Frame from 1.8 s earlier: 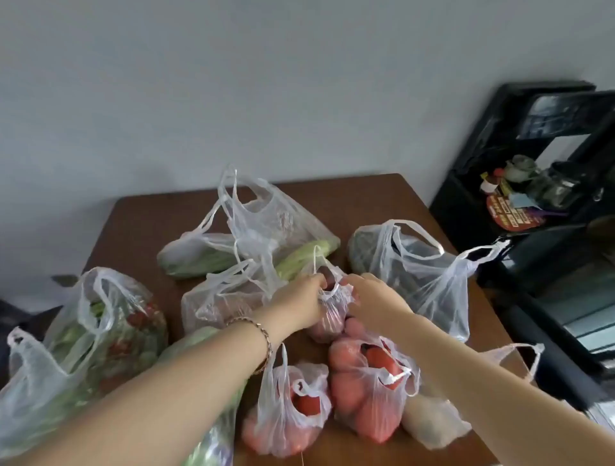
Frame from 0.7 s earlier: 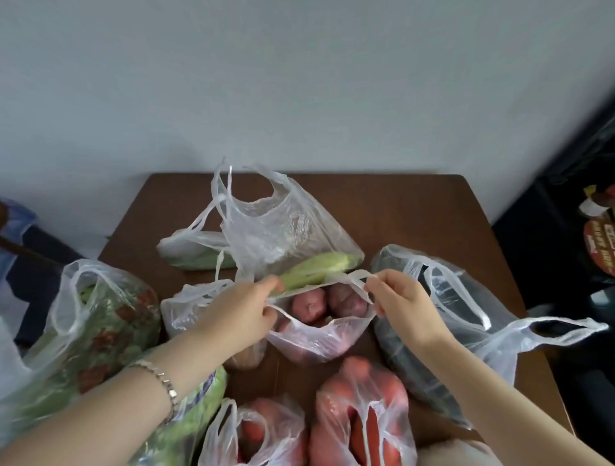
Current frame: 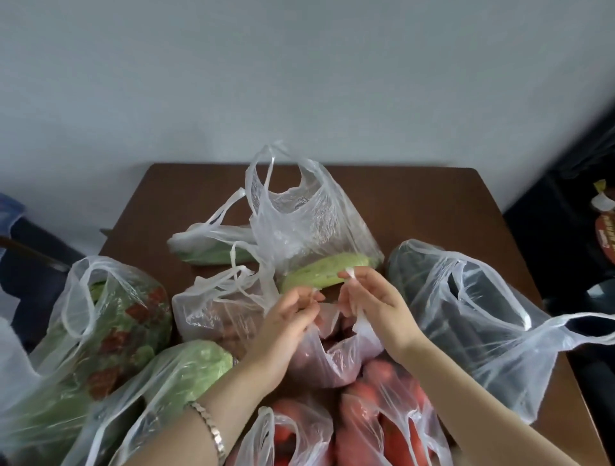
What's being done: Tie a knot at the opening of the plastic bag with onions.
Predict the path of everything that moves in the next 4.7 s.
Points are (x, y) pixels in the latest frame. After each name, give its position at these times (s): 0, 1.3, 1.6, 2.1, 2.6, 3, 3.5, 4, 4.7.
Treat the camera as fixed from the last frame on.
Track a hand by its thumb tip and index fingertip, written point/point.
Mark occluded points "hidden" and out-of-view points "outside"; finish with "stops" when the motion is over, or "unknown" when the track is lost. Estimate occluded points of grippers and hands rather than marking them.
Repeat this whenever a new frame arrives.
plastic bag of red onions: (332, 348) (322, 357) (323, 357) (331, 345) (325, 345) (325, 347) (322, 349) (329, 352) (329, 351)
left hand: (322, 303)/(328, 300) (323, 320)/(317, 324) (323, 317)/(321, 320) (273, 326)/(266, 329) (298, 297)/(300, 310) (304, 310)/(309, 300) (315, 305)/(325, 302) (330, 321)/(328, 323) (334, 330)/(328, 330)
right hand: (348, 280)/(336, 283) (328, 334)/(316, 323) (330, 335)/(324, 332) (387, 337)/(381, 350) (344, 337)/(341, 328) (328, 331)/(322, 332) (318, 314)/(316, 329) (325, 326)/(322, 338) (333, 321)/(329, 325)

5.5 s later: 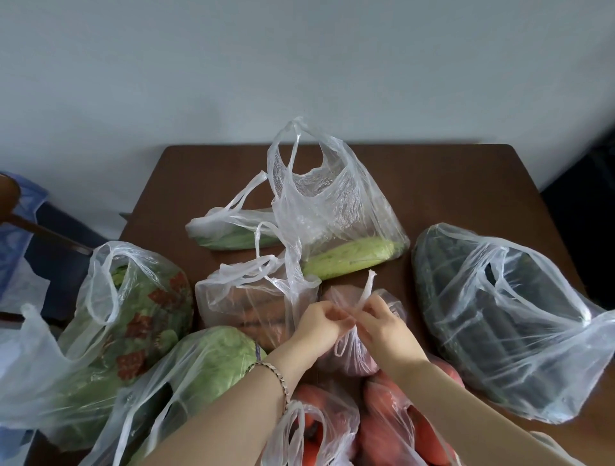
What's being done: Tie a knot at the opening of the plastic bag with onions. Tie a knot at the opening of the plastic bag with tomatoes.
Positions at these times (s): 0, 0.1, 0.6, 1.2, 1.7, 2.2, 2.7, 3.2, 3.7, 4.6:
plastic bag of red onions: (353, 338) (352, 339) (350, 340) (356, 338) (354, 338) (352, 335) (381, 342) (371, 352) stops
fuller plastic bag of tomatoes: (402, 423) (402, 423) (402, 423) (402, 423) (402, 423) (402, 423) (402, 423) (431, 456) outside (414, 452)
left hand: (353, 320)/(351, 321) (356, 318)/(357, 320) (343, 311)/(342, 317) (348, 317)/(348, 319) (346, 317)/(348, 321) (332, 312)/(335, 316) (377, 318)/(381, 306) outside/(419, 464) (399, 399)/(385, 419) (387, 388)/(411, 389)
right hand: (362, 341)/(344, 314) (360, 340)/(346, 317) (344, 315)/(351, 318) (350, 327)/(359, 324) (351, 327)/(345, 325) (363, 341)/(369, 349) (391, 334)/(411, 356) (486, 398)/(469, 413) outside/(425, 438) (472, 409)/(479, 416)

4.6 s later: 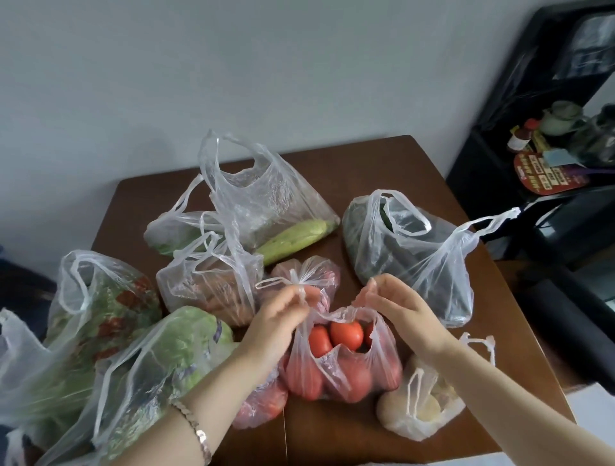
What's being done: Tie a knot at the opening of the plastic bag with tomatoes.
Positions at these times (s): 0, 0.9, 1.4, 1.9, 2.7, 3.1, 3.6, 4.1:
fuller plastic bag of tomatoes: (341, 356) (341, 366) (341, 369) (338, 366) (339, 363) (344, 362) (343, 366) (339, 368)
left hand: (304, 301)/(320, 297) (342, 308)/(337, 312) (333, 311)/(333, 313) (327, 311)/(329, 320) (313, 300)/(317, 308) (339, 324)/(335, 320) (345, 322)/(344, 326) (347, 303)/(350, 304)
right hand: (358, 297)/(361, 298) (343, 298)/(336, 312) (333, 327)/(320, 317) (347, 303)/(335, 317) (363, 300)/(368, 330) (369, 299)/(368, 325) (343, 336)/(337, 334) (340, 342)/(341, 355)

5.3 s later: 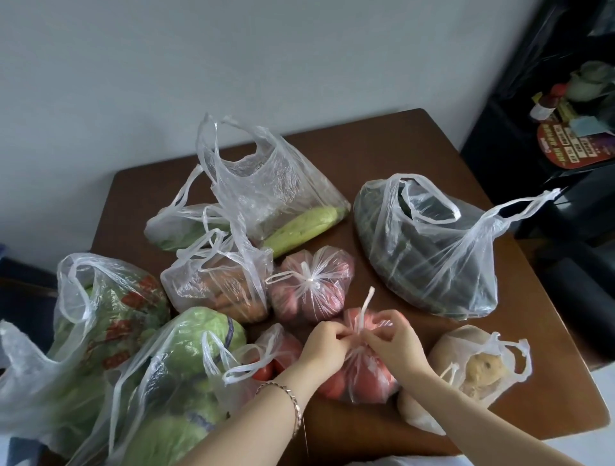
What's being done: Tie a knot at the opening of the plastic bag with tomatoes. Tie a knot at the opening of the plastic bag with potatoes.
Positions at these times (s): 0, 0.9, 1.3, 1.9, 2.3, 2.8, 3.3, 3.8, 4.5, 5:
plastic bag of potatoes: (459, 375) (459, 375) (459, 375) (459, 375) (459, 375) (505, 396) (554, 394) (511, 391) (561, 388) (546, 385)
left hand: (361, 332)/(359, 341) (358, 333)/(358, 334) (357, 331)/(359, 335) (344, 334)/(347, 338) (348, 315)/(351, 318) (457, 371)/(445, 363) (450, 344)/(445, 356) (470, 341)/(495, 335) (473, 329)/(471, 322) (466, 343)/(462, 345)
right hand: (359, 332)/(367, 323) (364, 349)/(360, 344) (364, 350)/(355, 348) (372, 363)/(378, 377) (398, 311)/(401, 291) (496, 311)/(490, 317) (527, 278)/(516, 293) (501, 300)/(477, 305) (456, 326)/(461, 346) (461, 317)/(457, 317)

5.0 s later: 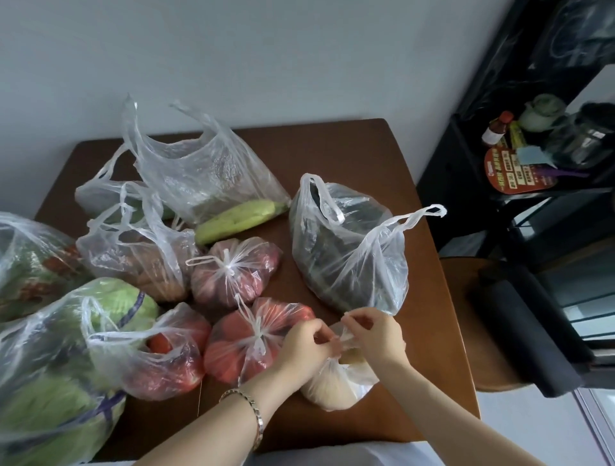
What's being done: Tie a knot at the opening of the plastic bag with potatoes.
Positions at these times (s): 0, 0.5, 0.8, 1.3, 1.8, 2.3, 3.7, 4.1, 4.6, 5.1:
plastic bag of potatoes: (341, 373) (332, 363) (332, 364) (340, 361) (345, 368) (356, 359) (344, 369) (342, 370) (339, 369) (336, 373)
left hand: (345, 340)/(338, 341) (332, 334)/(332, 332) (336, 334)/(333, 334) (296, 335)/(292, 339) (327, 308)/(326, 318) (349, 330)/(352, 322) (349, 306)/(339, 286) (341, 342)/(339, 343) (348, 339)/(343, 344) (342, 343)/(343, 353)
right hand: (347, 315)/(345, 316) (345, 352)/(327, 338) (340, 336)/(336, 334) (373, 340)/(382, 357) (364, 315)/(357, 328) (368, 313)/(364, 323) (337, 342)/(344, 361) (341, 338)/(341, 351) (339, 341)/(348, 326) (344, 380)/(342, 362)

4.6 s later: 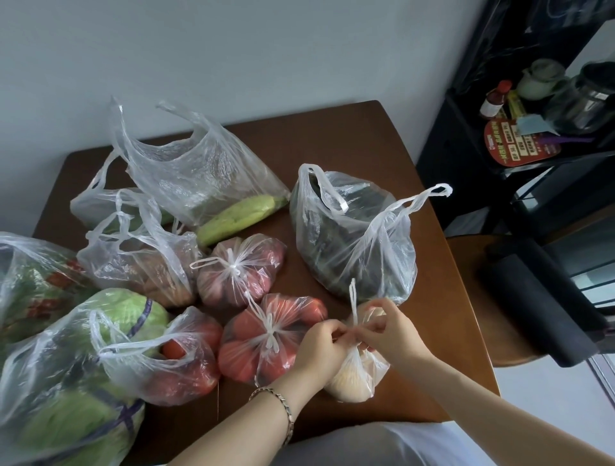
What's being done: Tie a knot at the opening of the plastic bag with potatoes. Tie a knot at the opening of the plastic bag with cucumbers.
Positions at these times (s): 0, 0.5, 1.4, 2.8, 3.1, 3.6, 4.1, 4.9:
plastic bag of potatoes: (357, 361) (354, 366) (359, 375) (351, 379) (351, 377) (386, 334) stops
large plastic bag of cucumbers: (355, 237) (355, 237) (355, 237) (355, 237) (355, 237) (363, 247) (362, 236) (369, 236)
left hand: (361, 329)/(357, 333) (356, 333)/(357, 343) (358, 338)/(358, 334) (342, 331)/(343, 332) (336, 333)/(342, 335) (320, 190)/(337, 159) (309, 99)/(321, 127) (340, 131)/(348, 135)
right hand: (352, 331)/(360, 316) (361, 369)/(357, 352) (360, 356)/(352, 349) (358, 347)/(349, 344) (366, 387)/(359, 380) (420, 205)/(403, 187) (445, 104)/(437, 142) (412, 171)/(386, 157)

